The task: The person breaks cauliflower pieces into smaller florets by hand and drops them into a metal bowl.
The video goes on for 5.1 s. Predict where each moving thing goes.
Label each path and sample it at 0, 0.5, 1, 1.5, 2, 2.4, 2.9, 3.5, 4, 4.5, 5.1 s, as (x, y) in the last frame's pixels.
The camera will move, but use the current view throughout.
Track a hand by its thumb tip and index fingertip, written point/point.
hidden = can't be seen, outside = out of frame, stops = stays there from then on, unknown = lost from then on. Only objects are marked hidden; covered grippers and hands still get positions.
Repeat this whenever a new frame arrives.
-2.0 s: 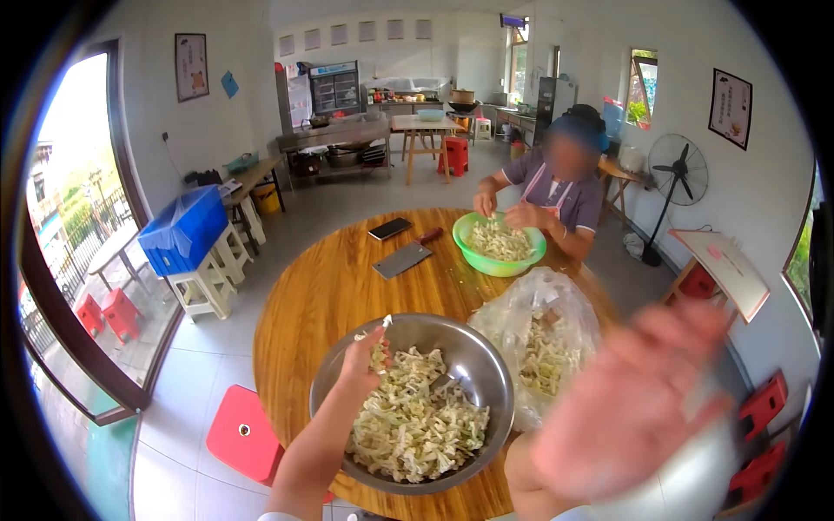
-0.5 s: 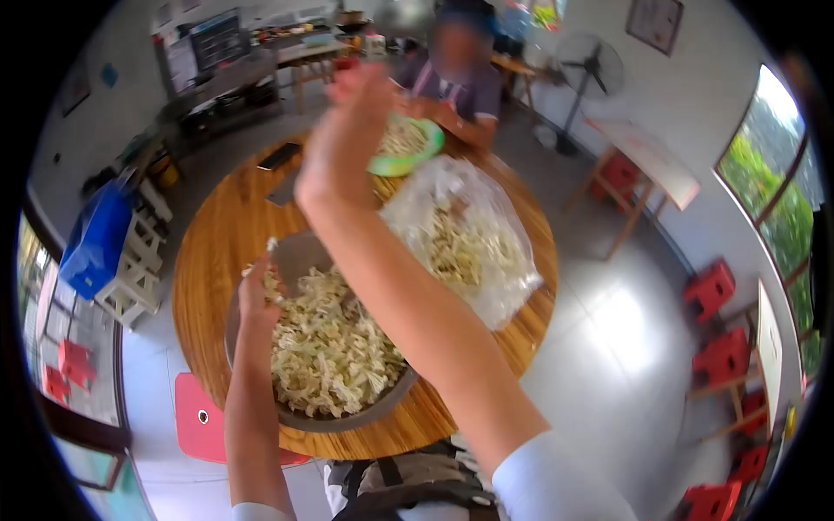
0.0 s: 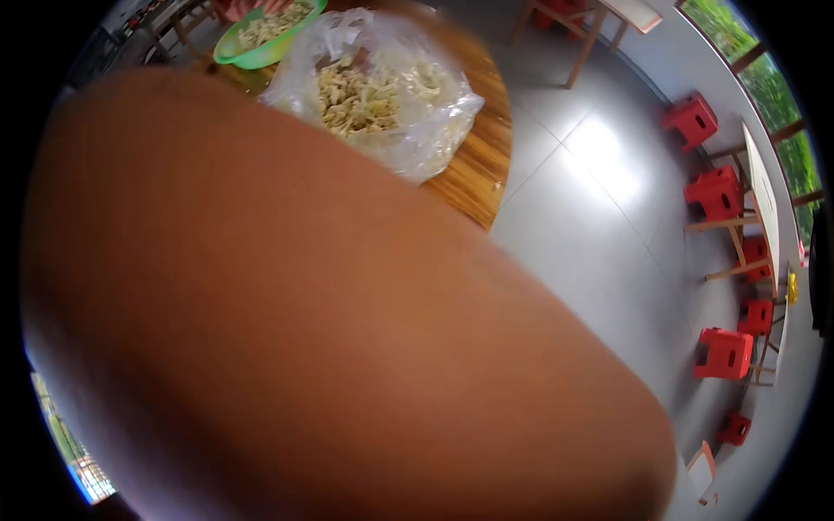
left hand: (164, 209)/(169, 211) (162, 214)/(167, 215) (153, 219)/(161, 219) (152, 217)/(159, 220) (151, 217)/(158, 219) (148, 217)/(156, 218) (150, 211)/(163, 210) (149, 214)/(162, 209) (144, 217)/(163, 218) (145, 216)/(164, 219) (139, 221)/(160, 222)
right hand: (47, 200)/(55, 191) (101, 182)/(116, 169) unknown

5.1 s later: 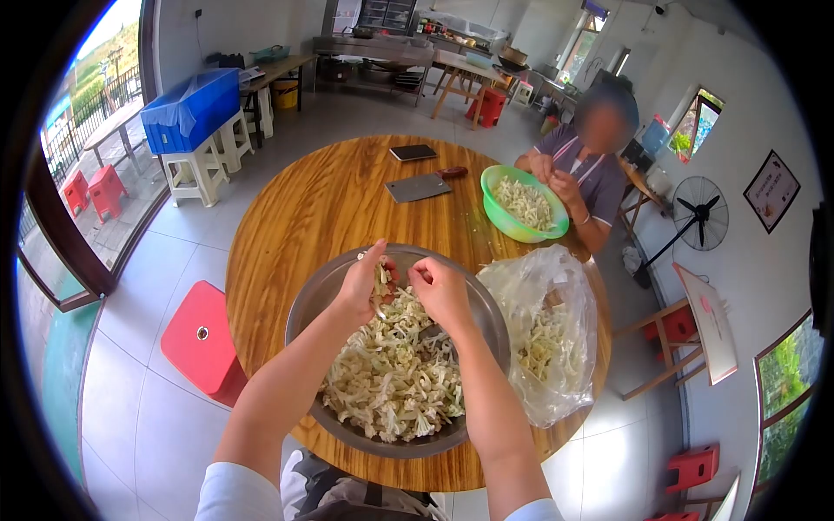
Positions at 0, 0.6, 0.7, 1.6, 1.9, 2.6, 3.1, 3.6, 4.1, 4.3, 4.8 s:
handful of cauliflower pieces: (382, 283) (392, 300) (392, 303) (392, 298) (396, 299) (393, 268) (393, 285) (392, 285) (385, 287) (378, 282) (375, 287)
long-stemmed cauliflower floret: hidden hidden hidden (428, 264) (428, 255) (412, 244) (419, 241) (416, 241) (414, 239) (402, 239) hidden
left hand: (380, 239)/(389, 263) (398, 243)/(410, 279) (399, 243)/(414, 282) (414, 261)/(414, 275) (419, 272)/(417, 281) (417, 272)/(404, 272) (408, 266)/(408, 265) (409, 261)/(407, 264) (400, 256)/(401, 260) (390, 254)/(393, 261) (383, 236)/(398, 264)
right hand: (412, 273)/(418, 271) (399, 271)/(394, 263) (400, 275)/(393, 263) (432, 249)/(432, 235) (430, 248)/(433, 236) (414, 258)/(415, 254) (424, 253)/(418, 254) (421, 257)/(416, 251) (447, 248)/(443, 243) (459, 242)/(450, 246) (389, 279)/(393, 262)

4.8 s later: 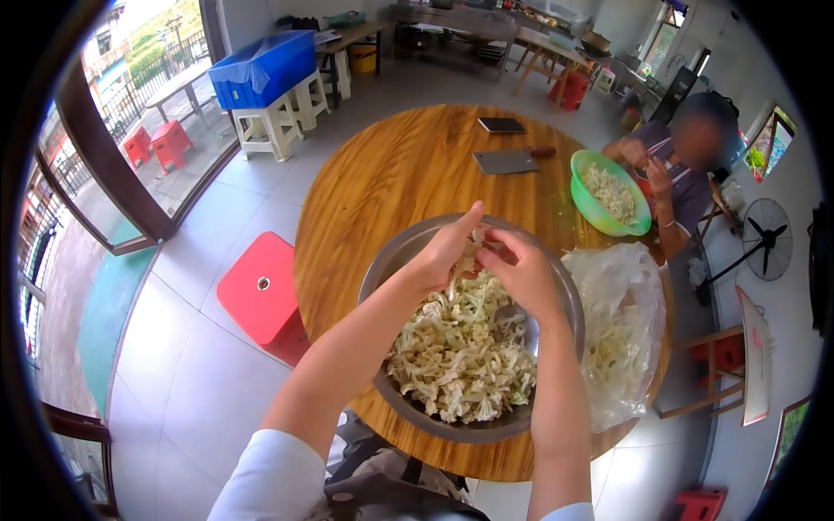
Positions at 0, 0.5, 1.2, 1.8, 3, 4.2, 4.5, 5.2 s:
handful of cauliflower pieces: (465, 258) (470, 260) (451, 246) (461, 250) (472, 238) (460, 235) (466, 235) (467, 249)
left hand: (481, 205)/(492, 237) (479, 212)/(494, 237) (442, 214)/(458, 220) (468, 217)/(488, 234) (465, 210)/(482, 220) (450, 207)/(472, 218) (462, 206)/(477, 228) (472, 219)/(484, 229)
right hand: (482, 252)/(487, 234) (508, 231)/(501, 226) (479, 260)/(472, 234) (461, 272)/(460, 261) (500, 227)/(493, 224) (488, 242)/(484, 231) (498, 232)/(500, 226) (509, 233)/(513, 223)

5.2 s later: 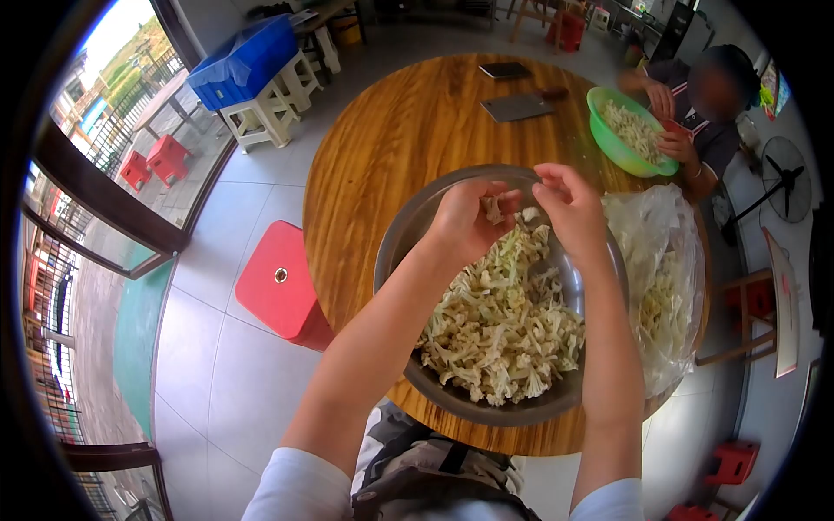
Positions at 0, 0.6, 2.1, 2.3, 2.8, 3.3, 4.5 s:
handful of cauliflower pieces: (493, 208) (522, 192) hidden hidden hidden hidden hidden
handful of cauliflower pieces: hidden hidden hidden (578, 306) (537, 280) (518, 214) (499, 215)
left hand: (493, 173)/(508, 183) (513, 171)/(523, 197) (592, 348)/(595, 325) (580, 326)/(580, 301) (560, 283)/(558, 292) (503, 168)/(539, 179) (498, 179)/(511, 179)
right hand: (538, 185)/(540, 172) (529, 200)/(531, 187) (588, 165)/(576, 154) (593, 162)/(580, 161) (568, 170)/(556, 171) (566, 161)/(543, 168) (513, 193)/(513, 179)

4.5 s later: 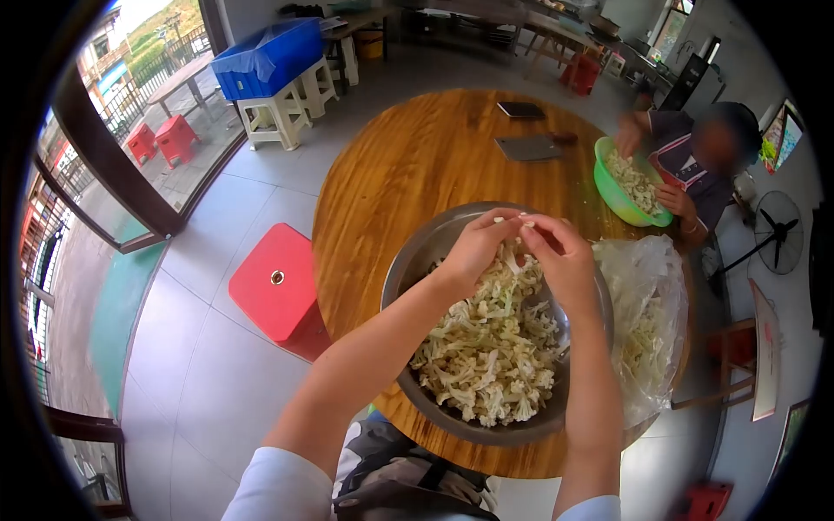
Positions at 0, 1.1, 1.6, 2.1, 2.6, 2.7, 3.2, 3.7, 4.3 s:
handful of cauliflower pieces: (511, 250) (508, 276) (492, 259) (491, 252) (490, 261) (490, 261) (494, 263) (495, 257) (494, 252)
cauliflower floret with curved stem: hidden hidden (552, 235) (546, 221) (527, 215) (526, 213) (522, 219) stops
left hand: (516, 218)/(525, 218) (525, 216)/(550, 257) (513, 215)/(528, 233) (504, 205)/(514, 227) (509, 223)/(511, 224) (508, 214)/(512, 222) (519, 229)/(520, 232) (512, 224)/(512, 227) (510, 223)/(510, 228)
right hand: (528, 232)/(529, 219) (534, 248)/(525, 238) (582, 216)/(578, 210) (582, 216)/(580, 205) (556, 224)/(555, 218) (550, 224)/(546, 218) (532, 239)/(529, 237) (532, 229)/(542, 204) (615, 219)/(681, 218)

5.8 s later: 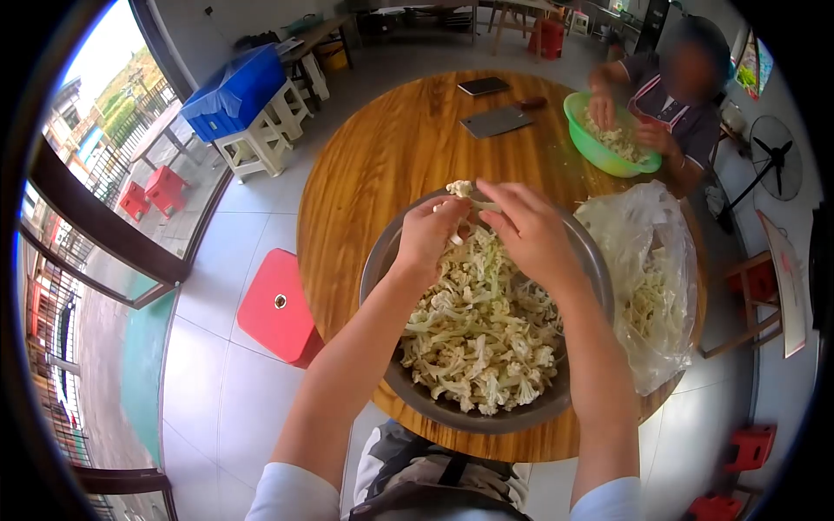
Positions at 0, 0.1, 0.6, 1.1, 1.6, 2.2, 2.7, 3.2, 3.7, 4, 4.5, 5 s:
handful of cauliflower pieces: (459, 237) (458, 236) (456, 240) (464, 216) (456, 215) (457, 228) (457, 240) (453, 233) (455, 241) (454, 238) (456, 241) (468, 254)
left hand: (462, 202)/(466, 208) (465, 200)/(469, 207) (467, 202)/(470, 207) (487, 208)/(482, 214) (474, 202)/(472, 217) (471, 206)/(477, 224) (464, 204)/(478, 223) (457, 192)/(469, 208) (444, 183)/(476, 208) (444, 185)/(472, 206) (446, 190)/(470, 211) (476, 209)/(487, 224)
right hand: (488, 214)/(484, 180) (510, 190)/(544, 136) (498, 197)/(500, 183) (498, 218)/(493, 212) (498, 223)/(492, 210) (493, 227)/(485, 218) (492, 215)/(491, 207) (529, 177)/(515, 186) (531, 178)/(533, 173) (523, 188)/(551, 131) (541, 175)/(565, 146) (478, 266)/(486, 262)

